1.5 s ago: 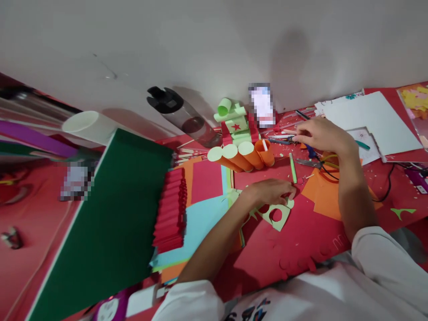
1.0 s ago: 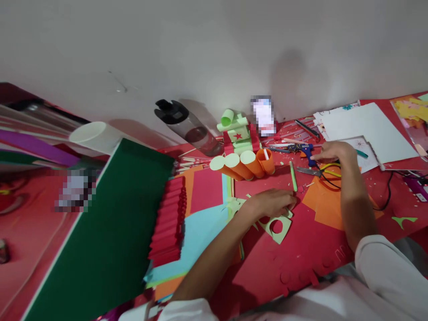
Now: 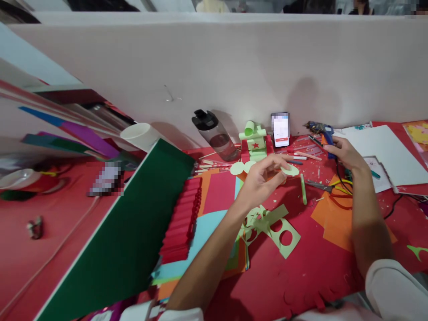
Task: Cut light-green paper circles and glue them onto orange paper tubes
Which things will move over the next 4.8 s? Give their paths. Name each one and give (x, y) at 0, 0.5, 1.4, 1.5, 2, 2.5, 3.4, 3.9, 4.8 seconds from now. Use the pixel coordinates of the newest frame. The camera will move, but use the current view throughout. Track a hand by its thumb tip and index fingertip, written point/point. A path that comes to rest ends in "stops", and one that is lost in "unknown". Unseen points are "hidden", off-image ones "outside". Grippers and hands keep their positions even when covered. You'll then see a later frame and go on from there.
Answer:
blue hot glue gun: (322, 130) (322, 129) (304, 147) (303, 147) (301, 148) (301, 146) (302, 147) (302, 147) (308, 145)
light-green paper circle: (290, 169) (277, 160) (260, 161) stops
left hand: (288, 171)/(285, 171) (269, 161)/(275, 163) (258, 159)/(259, 158) stops
right hand: (322, 147)/(325, 147) (318, 149)/(322, 144) (298, 153)/(302, 156) (296, 154)/(299, 157) (295, 155)/(302, 159) (295, 153)/(301, 158) (296, 152)/(301, 157) (296, 152)/(304, 159) (303, 149)/(312, 157)

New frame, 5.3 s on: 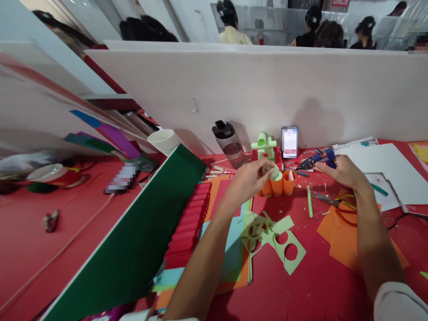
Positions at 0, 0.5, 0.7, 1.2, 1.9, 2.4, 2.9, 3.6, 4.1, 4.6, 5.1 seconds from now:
blue hot glue gun: (320, 159) (321, 160) (321, 161) (321, 163) (318, 164) (318, 164) (316, 165) (317, 165) (315, 164) (311, 165) (308, 164)
right hand: (315, 164)/(322, 170) (317, 166)/(322, 170) (317, 167)/(322, 170) (317, 167)/(324, 172) (315, 170)/(322, 174) (315, 170)/(322, 175) (311, 171)/(324, 177) (314, 169)/(320, 175) (311, 169)/(317, 175) (307, 169)/(313, 176) (305, 168)/(311, 174)

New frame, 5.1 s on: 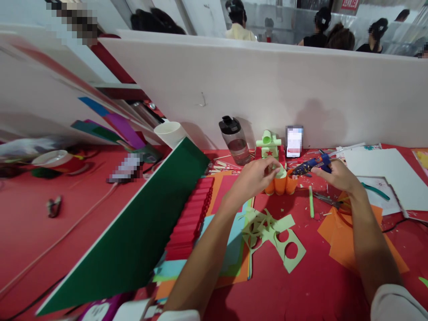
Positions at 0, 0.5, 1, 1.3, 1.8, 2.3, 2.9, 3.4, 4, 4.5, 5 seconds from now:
blue hot glue gun: (313, 164) (313, 160) (315, 165) (322, 166) (319, 166) (317, 167) (325, 162) (321, 160) (322, 163) (322, 160) (323, 164)
right hand: (310, 168)/(315, 174) (309, 166)/(314, 171) (313, 169)/(319, 175) (319, 170)/(322, 175) (315, 172)/(322, 177) (314, 172)/(318, 177) (321, 167)/(321, 171) (317, 164)/(318, 167) (318, 167)/(321, 172) (318, 164)/(320, 169) (319, 167)/(320, 172)

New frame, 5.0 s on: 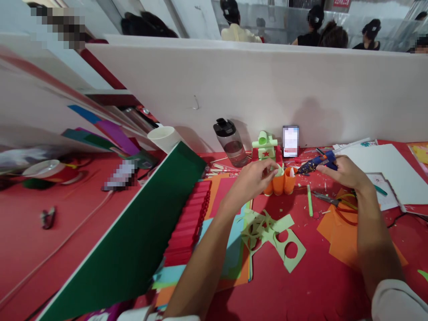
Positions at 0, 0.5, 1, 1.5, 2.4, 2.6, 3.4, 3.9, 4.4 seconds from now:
blue hot glue gun: (319, 162) (319, 158) (334, 155) (329, 160) (324, 191) stops
light-green paper circle: (278, 169) (278, 169) (275, 166) (277, 168) (287, 171) (290, 172) stops
left hand: (275, 171)/(277, 171) (275, 171)/(277, 172) (274, 169)/(275, 161) (275, 166)/(275, 170) (281, 170)/(279, 173) (285, 172)/(284, 172) (276, 172)/(280, 174) stops
right hand: (316, 166)/(317, 170) (316, 162)/(320, 168) (326, 170)/(328, 165) (327, 174)/(334, 174) (303, 172)/(301, 169) (293, 171)/(293, 169) (293, 165)/(294, 164) (291, 166)/(291, 167) (296, 164)/(296, 164)

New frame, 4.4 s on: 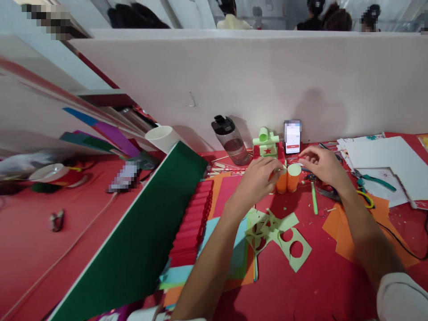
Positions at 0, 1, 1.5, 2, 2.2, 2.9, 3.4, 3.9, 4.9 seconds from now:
right hand: (299, 161)/(299, 160) (304, 174)/(297, 172) (301, 177)/(291, 170) (298, 180)/(288, 171) (298, 176)/(289, 169) (298, 164)/(293, 159) (294, 167)/(293, 165) (291, 169)/(290, 166) (293, 182)/(290, 170)

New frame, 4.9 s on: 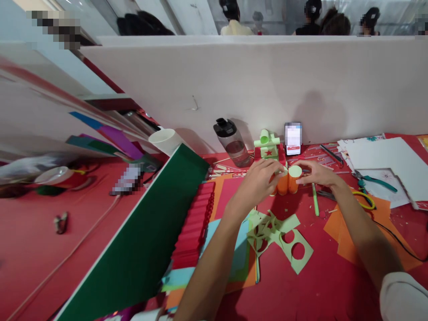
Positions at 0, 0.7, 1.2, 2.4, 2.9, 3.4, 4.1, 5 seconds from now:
light-green paper circle: (295, 171) (295, 172) (295, 173) (295, 172) (295, 172) (295, 172) hidden (303, 188)
row of orange paper tubes: (282, 184) (282, 184) (282, 184) (282, 184) (282, 184) (282, 184) (283, 174) (279, 178)
left hand: (281, 173)/(284, 175) (281, 173)/(284, 175) (291, 177)/(290, 170) (253, 159)/(253, 158) (246, 165)/(246, 163) (255, 186)/(258, 175) (266, 168)/(268, 166) (259, 179)/(266, 177)
right hand: (295, 183)/(291, 171) (294, 184)/(291, 173) (295, 186)/(289, 174) (306, 157)/(300, 160) (317, 204)/(315, 208) (308, 184)/(307, 180) (304, 163)/(296, 163) (307, 177)/(293, 175)

